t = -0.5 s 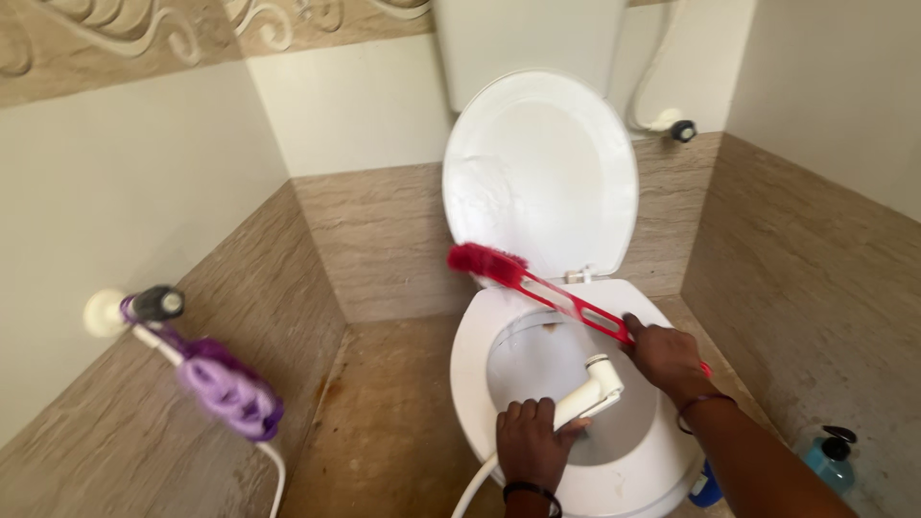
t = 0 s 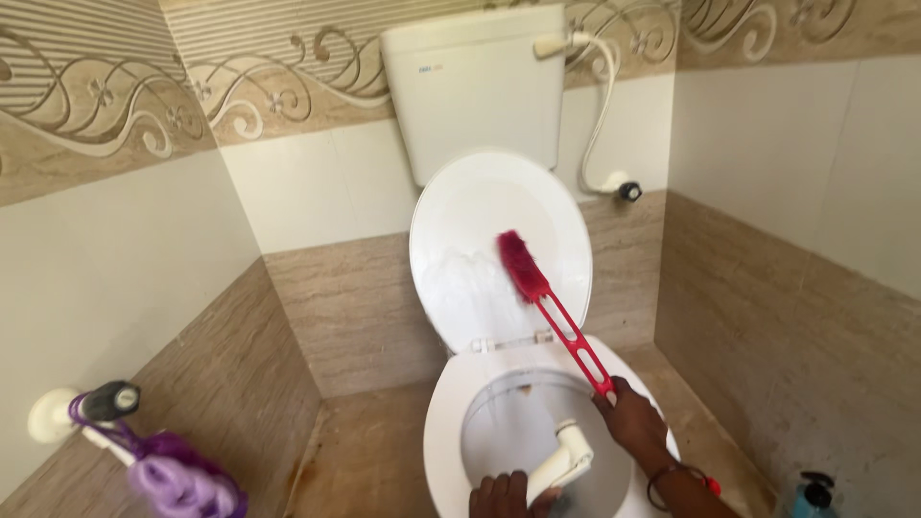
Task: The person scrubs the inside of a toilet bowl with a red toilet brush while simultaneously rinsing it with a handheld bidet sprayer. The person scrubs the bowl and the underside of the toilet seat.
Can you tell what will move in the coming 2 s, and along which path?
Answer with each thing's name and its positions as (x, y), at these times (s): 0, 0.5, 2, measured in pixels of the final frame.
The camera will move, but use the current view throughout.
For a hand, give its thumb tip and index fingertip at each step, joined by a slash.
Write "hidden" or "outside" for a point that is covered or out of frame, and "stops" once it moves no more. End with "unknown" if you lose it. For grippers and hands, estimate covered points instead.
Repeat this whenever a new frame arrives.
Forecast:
red toilet brush: (557, 317) (583, 318) (568, 327)
white handheld bidet sprayer: (553, 468) (559, 469) (584, 460)
left hand: (560, 484)/(522, 483) (567, 494)/(528, 489) (604, 500)/(553, 478)
right hand: (591, 391)/(607, 378) (582, 405)/(604, 389) (580, 425)/(591, 409)

